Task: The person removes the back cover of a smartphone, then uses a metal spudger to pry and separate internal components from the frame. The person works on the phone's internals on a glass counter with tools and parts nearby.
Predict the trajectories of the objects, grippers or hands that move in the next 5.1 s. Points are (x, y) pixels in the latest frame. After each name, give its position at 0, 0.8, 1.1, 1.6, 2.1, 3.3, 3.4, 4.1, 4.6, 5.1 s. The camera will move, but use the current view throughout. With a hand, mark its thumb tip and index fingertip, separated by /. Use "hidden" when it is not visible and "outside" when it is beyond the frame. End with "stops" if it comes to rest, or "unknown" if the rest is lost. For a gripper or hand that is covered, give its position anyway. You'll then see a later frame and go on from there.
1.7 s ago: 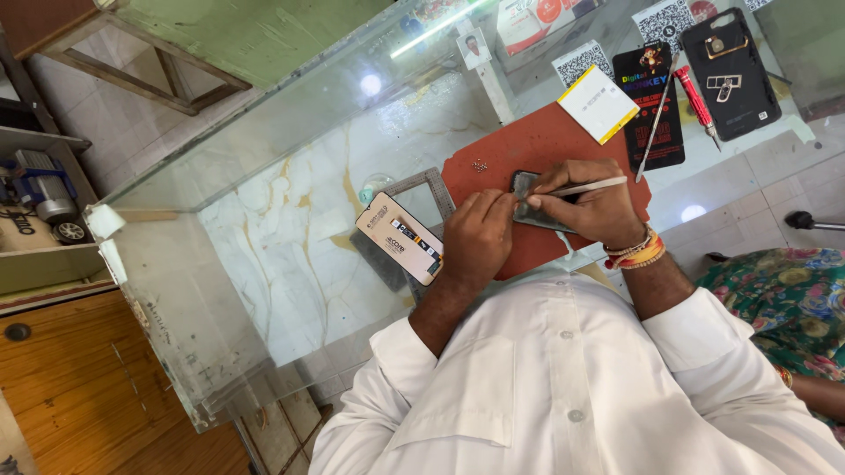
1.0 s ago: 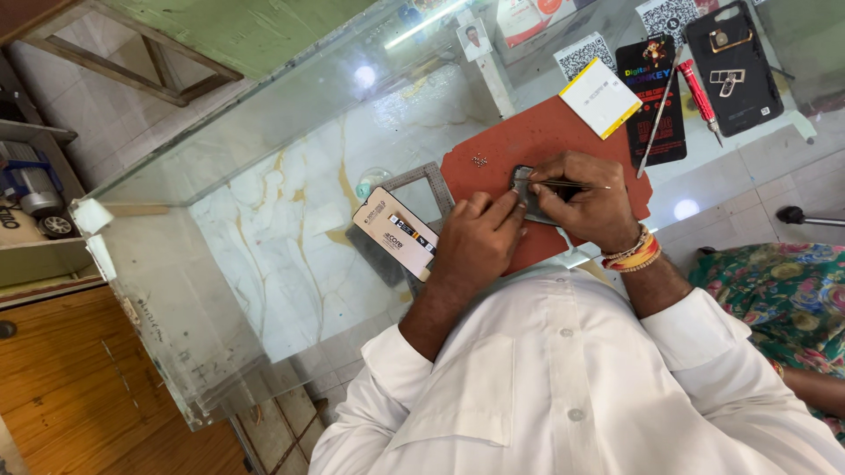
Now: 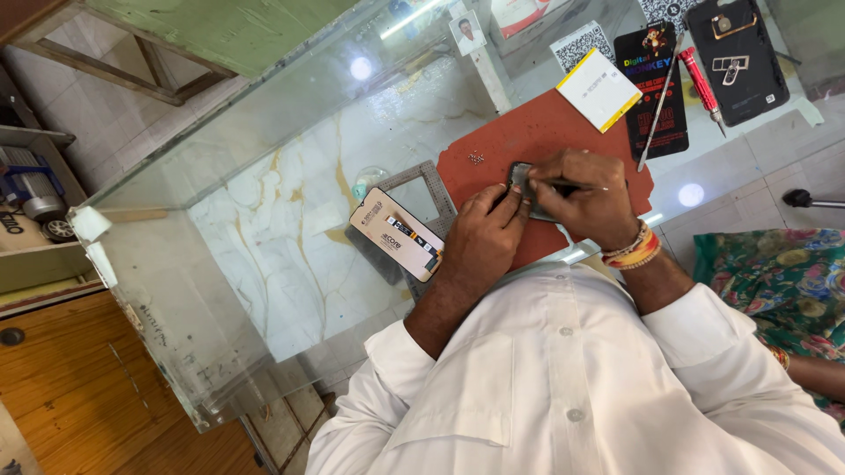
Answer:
metal tweezers: (568, 182) (566, 175) (567, 171) (571, 168) (569, 172) (568, 173) (569, 169) (570, 164) (569, 169) (562, 187)

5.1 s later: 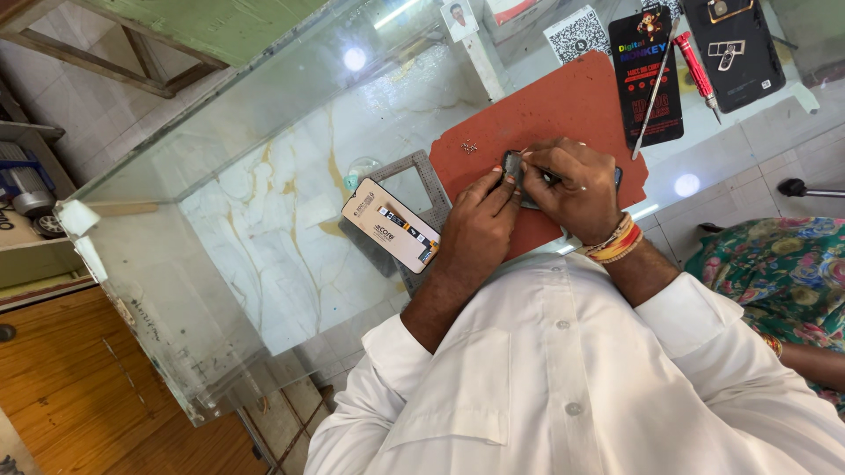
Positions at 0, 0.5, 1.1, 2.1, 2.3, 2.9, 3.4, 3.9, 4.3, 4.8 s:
metal tweezers: (554, 178) (563, 189) (579, 189) (609, 185) (597, 198) (580, 171) (566, 172) (557, 164) (558, 178) (553, 196)
right hand: (526, 162)/(532, 158) (537, 164)/(541, 164) (546, 165)/(552, 165) (564, 173)/(570, 167) (552, 202)/(558, 190) (540, 173)/(541, 162) (534, 169)/(533, 160) (537, 161)/(537, 152) (533, 168)/(535, 162) (521, 173)/(532, 171)

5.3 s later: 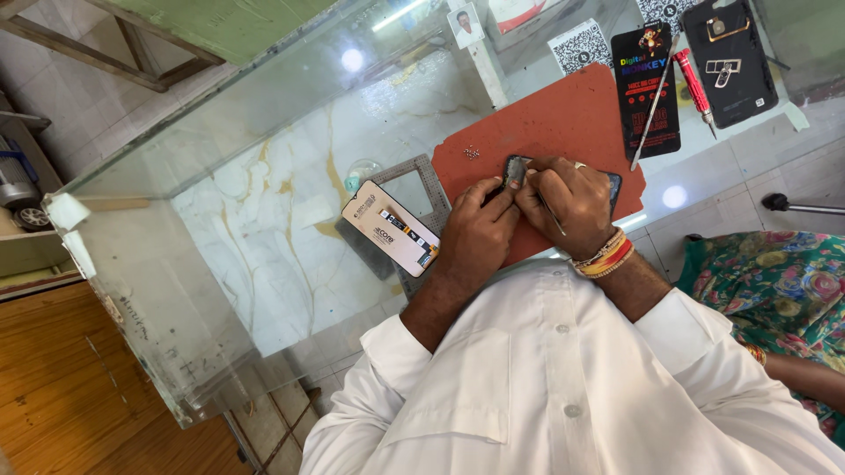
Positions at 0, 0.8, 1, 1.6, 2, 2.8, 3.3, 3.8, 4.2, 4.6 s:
metal tweezers: (548, 210) (554, 188) (556, 188) (560, 179) (562, 179) (538, 148) (552, 147) (543, 143) (546, 135) (550, 134)
right hand: (524, 177)/(537, 184) (522, 174)/(532, 173) (523, 171)/(534, 172) (528, 169)/(536, 166) (529, 168)/(533, 166) (516, 163)/(521, 165) (523, 155)/(530, 158) (517, 150)/(524, 153) (520, 140)/(532, 146) (522, 137)/(533, 144)

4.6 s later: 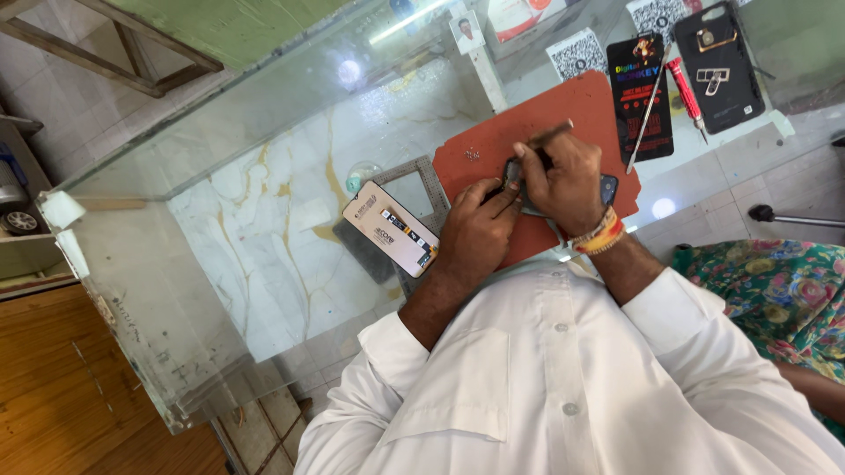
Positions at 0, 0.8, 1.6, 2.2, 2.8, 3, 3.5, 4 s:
metal tweezers: (545, 139) (579, 156) (571, 157) (618, 226) (588, 221) (550, 215) (543, 220) (536, 223)
left hand: (515, 209)/(517, 194) (507, 176)/(502, 154) (485, 130)/(479, 129) (515, 222)/(516, 125) (529, 253)/(505, 210) (515, 250)/(513, 219) (509, 231)/(506, 216) (509, 232)/(505, 218)
right hand: (518, 141)/(529, 148) (546, 166)/(547, 171) (541, 174)/(541, 177) (588, 221)/(593, 209) (552, 210)/(555, 201) (516, 206)/(524, 201) (509, 207)/(519, 203) (505, 212)/(515, 208)

